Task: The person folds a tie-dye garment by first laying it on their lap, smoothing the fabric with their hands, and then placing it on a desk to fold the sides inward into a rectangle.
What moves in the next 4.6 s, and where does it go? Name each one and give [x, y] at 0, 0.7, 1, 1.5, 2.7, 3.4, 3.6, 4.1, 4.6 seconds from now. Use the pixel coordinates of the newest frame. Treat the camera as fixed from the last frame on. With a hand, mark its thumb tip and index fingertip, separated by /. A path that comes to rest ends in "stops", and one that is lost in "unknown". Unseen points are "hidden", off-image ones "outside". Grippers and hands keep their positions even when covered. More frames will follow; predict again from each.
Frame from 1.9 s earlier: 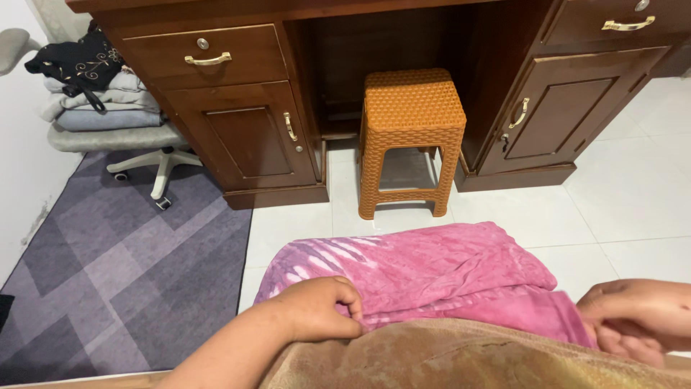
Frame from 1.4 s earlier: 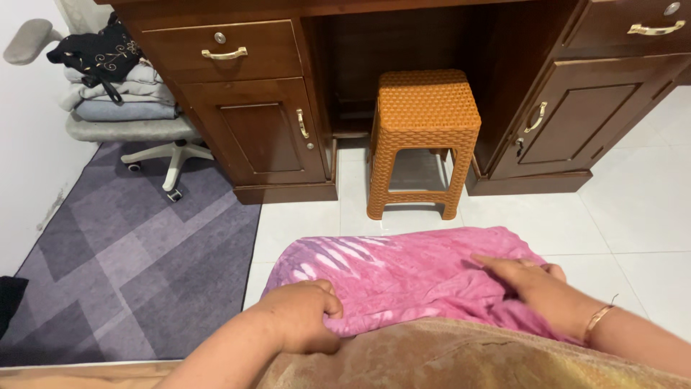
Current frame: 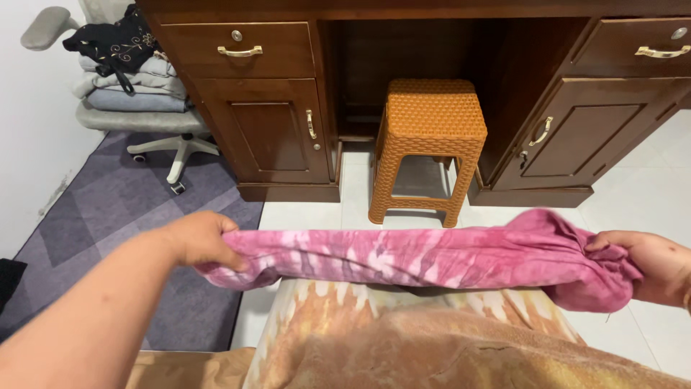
pink and purple tie-dye garment: [416, 259] [400, 270] [409, 249] [425, 141] [430, 253] [428, 235] [431, 237] [423, 221] [420, 234]
left hand: [245, 266]/[236, 255] [219, 274]/[220, 272] [213, 250]/[212, 250] [116, 41]/[112, 26] [157, 208]/[184, 192] [260, 235]/[280, 247] [272, 263]/[284, 272] [237, 191]/[245, 189] [228, 215]/[242, 224]
right hand: [596, 243]/[578, 255] [559, 291]/[554, 296] [596, 221]/[572, 225] outside [682, 217]/[652, 224] [609, 237]/[567, 261] [606, 236]/[572, 262] [589, 193]/[576, 198] [609, 225]/[592, 237]

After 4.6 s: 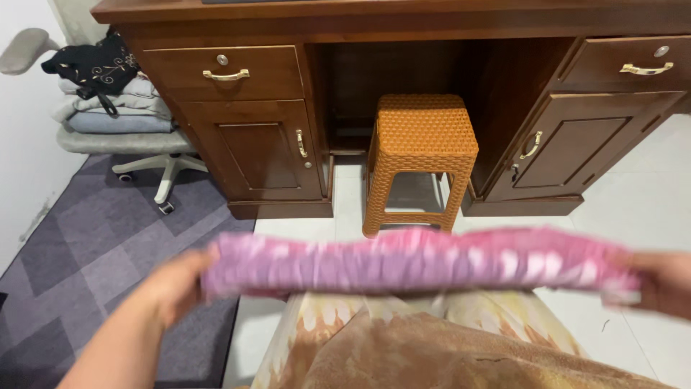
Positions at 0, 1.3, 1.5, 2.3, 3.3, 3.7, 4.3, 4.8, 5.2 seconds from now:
pink and purple tie-dye garment: [416, 265] [374, 197] [367, 156] outside outside outside outside outside outside
left hand: [213, 250]/[229, 258] [224, 170]/[224, 164] [211, 119]/[219, 120] outside outside outside outside outside outside
right hand: [609, 252]/[591, 262] [541, 179]/[543, 174] [549, 137]/[548, 136] outside outside outside outside outside outside

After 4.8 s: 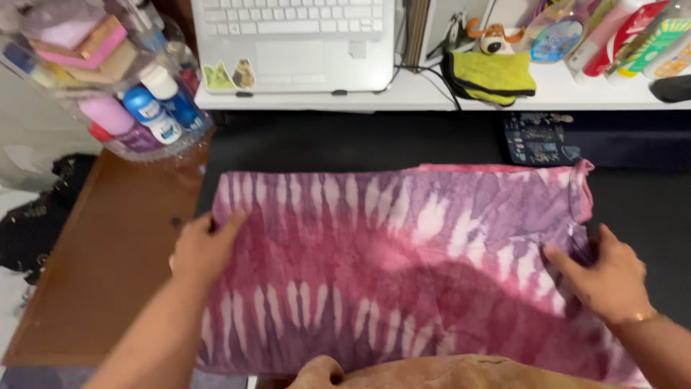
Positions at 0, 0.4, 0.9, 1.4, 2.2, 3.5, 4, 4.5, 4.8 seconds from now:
pink and purple tie-dye garment: [399, 270] [402, 276] [415, 265] [413, 252] [421, 288] outside outside outside outside
left hand: [242, 215]/[224, 214] [214, 198]/[204, 206] [385, 256]/[380, 211] [278, 211]/[269, 174] [230, 259]/[232, 235] [308, 388]/[290, 357] outside outside outside
right hand: [548, 254]/[586, 243] [552, 250]/[580, 241] [417, 245]/[422, 197] [508, 207]/[509, 161] [591, 264]/[593, 242] outside outside outside outside

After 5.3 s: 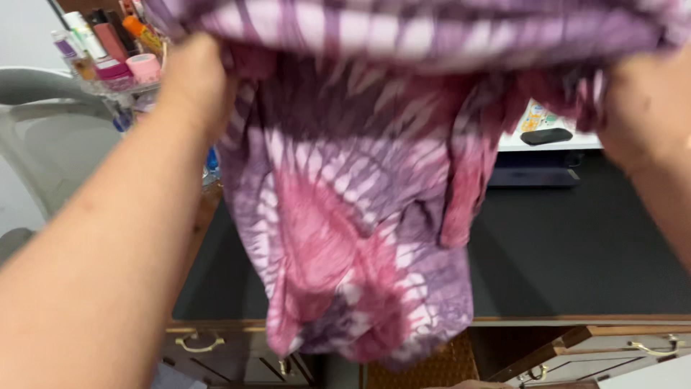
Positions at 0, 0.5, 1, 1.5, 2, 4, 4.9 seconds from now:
pink and purple tie-dye garment: [362, 162] [348, 261] [355, 264] [373, 246] [490, 251] [398, 204] [353, 299]
left hand: [225, 28]/[250, 33] [260, 235]/[266, 215] [306, 249]/[309, 228] [448, 289]/[418, 224] [339, 323]/[339, 305] [159, 216]/[162, 214] [93, 385]/[93, 377]
right hand: [599, 36]/[581, 30] [473, 276]/[477, 262] [461, 308]/[469, 257] [453, 275]/[442, 264] outside/[665, 109] [640, 248]/[644, 245] [595, 362]/[587, 346]

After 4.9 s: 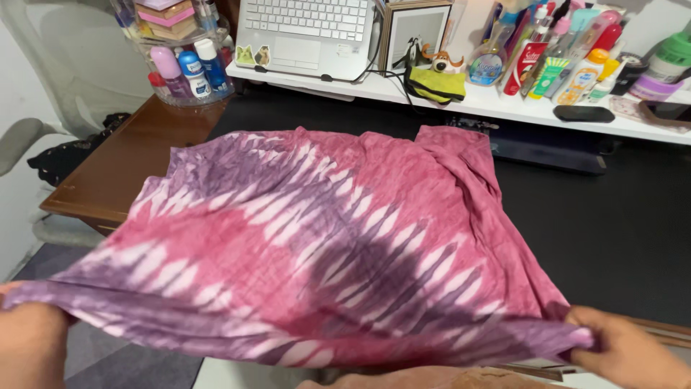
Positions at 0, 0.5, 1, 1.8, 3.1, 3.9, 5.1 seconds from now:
pink and purple tie-dye garment: [329, 249] [355, 209] [425, 66] [399, 232] [386, 220] [396, 210] [417, 224]
left hand: [62, 287]/[64, 280] [167, 171]/[195, 206] outside [119, 241]/[119, 238] [285, 185]/[284, 147] [379, 193]/[370, 172] [434, 306]/[450, 253]
right hand: [570, 351]/[567, 334] [565, 255]/[569, 241] [654, 206]/[671, 198] [641, 318]/[649, 315] [580, 291]/[588, 295] [627, 281]/[615, 290] [649, 291]/[668, 270]

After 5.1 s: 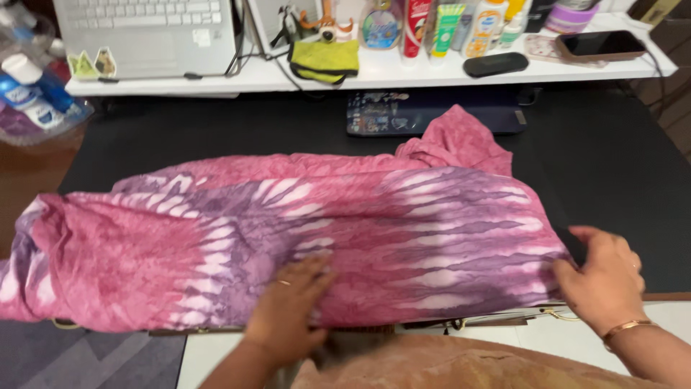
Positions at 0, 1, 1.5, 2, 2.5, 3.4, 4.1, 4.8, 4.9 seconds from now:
pink and purple tie-dye garment: [302, 238] [243, 223] [271, 223] [227, 204] [200, 213] [190, 213] [220, 220] [233, 207] [242, 205]
left hand: [325, 331]/[337, 268] [61, 269]/[72, 243] [10, 274]/[33, 293] [99, 233]/[102, 243] [5, 225]/[9, 232] outside [149, 204]/[157, 195] [162, 186]/[173, 159] [214, 196]/[226, 163]
right hand: [552, 263]/[570, 236] [335, 287]/[324, 225] [329, 263]/[327, 217] [217, 291]/[197, 242] [242, 286]/[225, 237] [301, 249]/[304, 222] [333, 233]/[341, 207] [367, 258]/[375, 228] [368, 255]/[373, 227]

